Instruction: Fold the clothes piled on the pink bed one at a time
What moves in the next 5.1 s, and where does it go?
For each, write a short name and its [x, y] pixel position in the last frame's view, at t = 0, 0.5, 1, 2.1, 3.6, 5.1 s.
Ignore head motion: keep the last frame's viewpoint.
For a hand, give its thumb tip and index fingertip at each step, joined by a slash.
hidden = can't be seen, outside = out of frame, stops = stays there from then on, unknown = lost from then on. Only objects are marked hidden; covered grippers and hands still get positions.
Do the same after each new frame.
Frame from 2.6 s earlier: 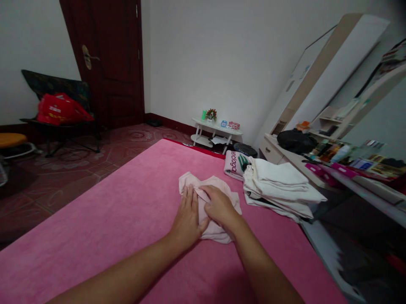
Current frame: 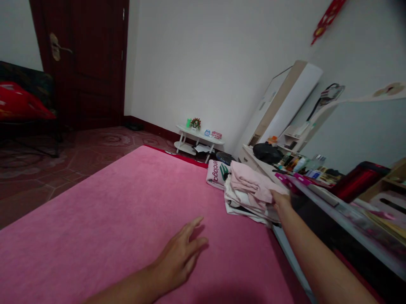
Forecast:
pale pink garment: [245, 169] [256, 186] [256, 186] [256, 186] [250, 183] [164, 186]
left hand: [196, 249]/[210, 243] [197, 252]/[211, 246] [188, 247]/[200, 240] [192, 252]/[202, 244] [195, 235]/[202, 225] [171, 182]/[165, 168]

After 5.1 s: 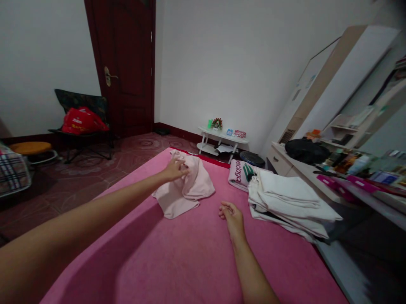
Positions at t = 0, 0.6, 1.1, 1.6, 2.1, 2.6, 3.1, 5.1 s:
pale pink garment: [185, 184] [185, 178] [150, 176] [149, 174] [179, 176] [164, 179] [160, 170] [160, 170]
thin white top: [287, 189] [287, 189] [287, 189] [287, 189] [287, 189] [287, 189] [287, 189] [232, 215]
left hand: [192, 181]/[187, 168] [187, 196]/[198, 188] [138, 174]/[141, 175] [170, 182]/[168, 171] [185, 163]/[183, 161] [171, 175]/[169, 165] [164, 177]/[166, 167] [217, 229]/[222, 213]
right hand: [223, 206]/[222, 203] [222, 207]/[221, 204] [222, 207]/[220, 205] [221, 207]/[219, 205] [224, 206]/[222, 204] [220, 207]/[219, 205] [221, 209]/[219, 206] [273, 191]/[271, 195]

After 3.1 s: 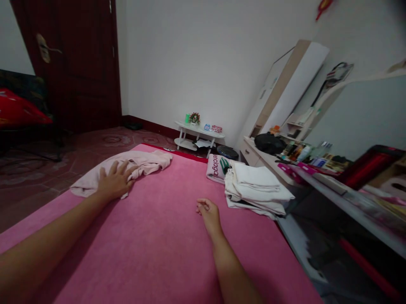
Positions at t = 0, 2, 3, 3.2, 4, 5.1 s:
thin white top: [256, 177] [210, 209] [171, 215] [170, 215] [154, 160] [134, 165]
white buttoned shirt: [265, 193] [265, 193] [265, 193] [265, 193] [265, 193] [246, 173]
left hand: [134, 177]/[137, 165] [195, 225]/[200, 208] [140, 202]/[144, 190] [136, 222]/[148, 191] [99, 139]/[94, 129] [122, 184]/[123, 176]
right hand: [199, 204]/[197, 201] [246, 183]/[244, 187] [203, 214]/[210, 189] [196, 227]/[203, 198] [203, 151]/[207, 143] [253, 165]/[249, 167]

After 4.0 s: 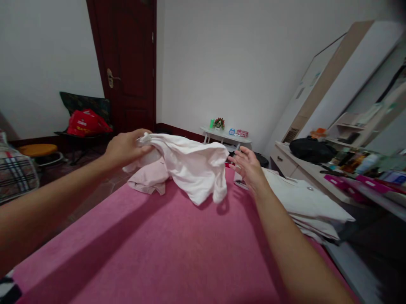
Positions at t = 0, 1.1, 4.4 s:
thin white top: [190, 165] [199, 171] [199, 171]
white buttoned shirt: [298, 198] [285, 183] [187, 277]
left hand: [153, 146]/[149, 138] [162, 184]/[163, 176] [167, 232]/[177, 226]
right hand: [236, 158]/[239, 150] [292, 175]/[287, 177] [227, 247]/[230, 237]

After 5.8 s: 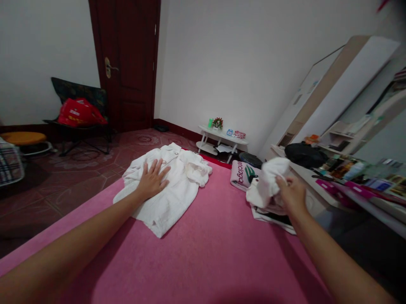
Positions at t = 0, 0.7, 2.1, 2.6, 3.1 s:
white trousers: [273, 186] [196, 219] [202, 221] [209, 235] [219, 262]
left hand: [168, 180]/[170, 168] [185, 222]/[187, 228] unknown
right hand: [277, 178]/[280, 182] [214, 211]/[224, 196] [259, 192]/[261, 182] [230, 228]/[223, 228] [261, 236]/[265, 253]

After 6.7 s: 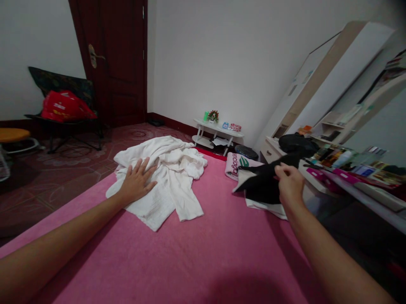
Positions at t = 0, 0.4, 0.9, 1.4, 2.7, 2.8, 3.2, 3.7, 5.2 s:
black trousers: [268, 180] [173, 205] [182, 223] [175, 229] [184, 217] [184, 217] [181, 217] [171, 207] [161, 157]
left hand: [156, 180]/[157, 167] [153, 166]/[155, 157] [178, 223]/[179, 215] [169, 203]/[172, 187] [149, 183]/[163, 169] [153, 190]/[170, 181] [139, 188]/[141, 185] [91, 138]/[65, 154] [162, 162]/[161, 144]
right hand: [279, 168]/[275, 169] [230, 218]/[229, 221] [228, 191]/[223, 189] [197, 240]/[195, 214] [224, 207]/[231, 185] [209, 210]/[214, 184] [220, 202]/[217, 204] [231, 193]/[228, 195] [218, 207]/[219, 195]

